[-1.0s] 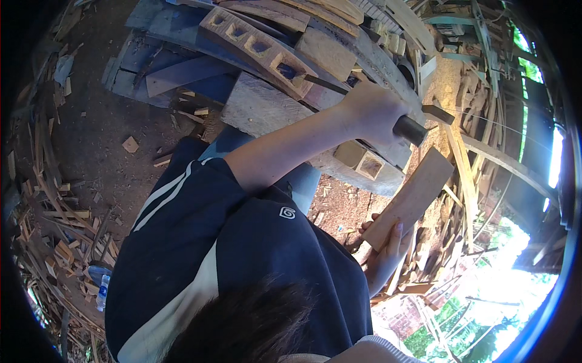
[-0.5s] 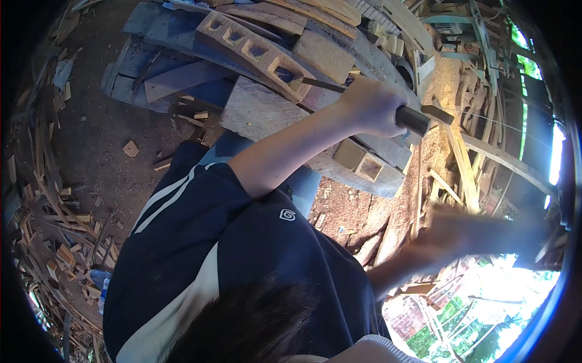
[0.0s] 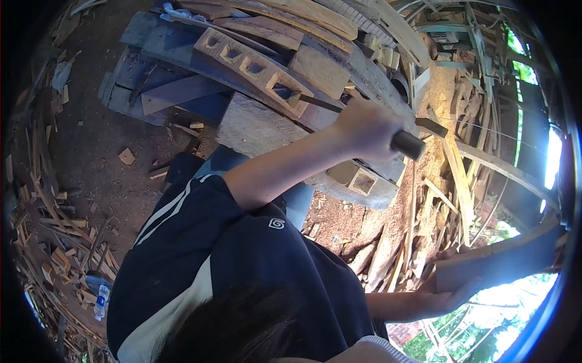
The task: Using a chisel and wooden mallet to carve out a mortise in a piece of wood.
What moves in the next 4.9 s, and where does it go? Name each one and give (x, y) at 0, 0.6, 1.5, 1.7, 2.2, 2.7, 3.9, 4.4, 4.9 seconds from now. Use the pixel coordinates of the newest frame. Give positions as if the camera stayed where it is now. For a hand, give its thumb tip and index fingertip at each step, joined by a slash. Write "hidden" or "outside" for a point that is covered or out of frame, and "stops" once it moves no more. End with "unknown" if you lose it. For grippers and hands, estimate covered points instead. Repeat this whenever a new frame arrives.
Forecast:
chisel with dark handle: (355, 116) (358, 114) (356, 115) (355, 115) (352, 111) (352, 109) (345, 108) (346, 102) (346, 102)
flat wooden mallet: (498, 260) (485, 243) (495, 214) (438, 198) (445, 170) (503, 232) (496, 256) (490, 231) (481, 226)
wooden piece with four square mortises: (254, 70) (254, 70) (254, 70) (254, 70) (246, 72) (240, 71) stops
left hand: (395, 145)/(394, 134) (401, 143)/(393, 133) (398, 141)/(392, 132) (396, 143)/(388, 133) (398, 133)/(392, 123) (397, 132)/(389, 121) (387, 132)/(381, 122) (394, 126)/(385, 116) (397, 125)/(387, 116)
right hand: (474, 282)/(481, 258) (469, 264)/(468, 251) (454, 241)/(455, 225) (450, 226)/(458, 217) (434, 220)/(448, 210) (470, 229)/(481, 215) (467, 234)/(469, 216) (472, 257)/(478, 239) (467, 251)/(461, 236)

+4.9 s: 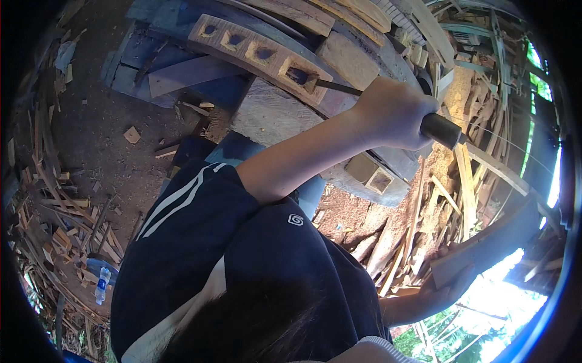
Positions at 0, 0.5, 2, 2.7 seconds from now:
flat wooden mallet: (489, 243) (488, 243) (517, 248) (529, 234)
left hand: (428, 133)/(418, 122) (428, 138)/(423, 125) (426, 124)/(422, 113) (430, 113)/(422, 103)
right hand: (473, 267)/(468, 249) (468, 264)/(465, 246) (492, 257)/(502, 238) (501, 215)/(507, 203)

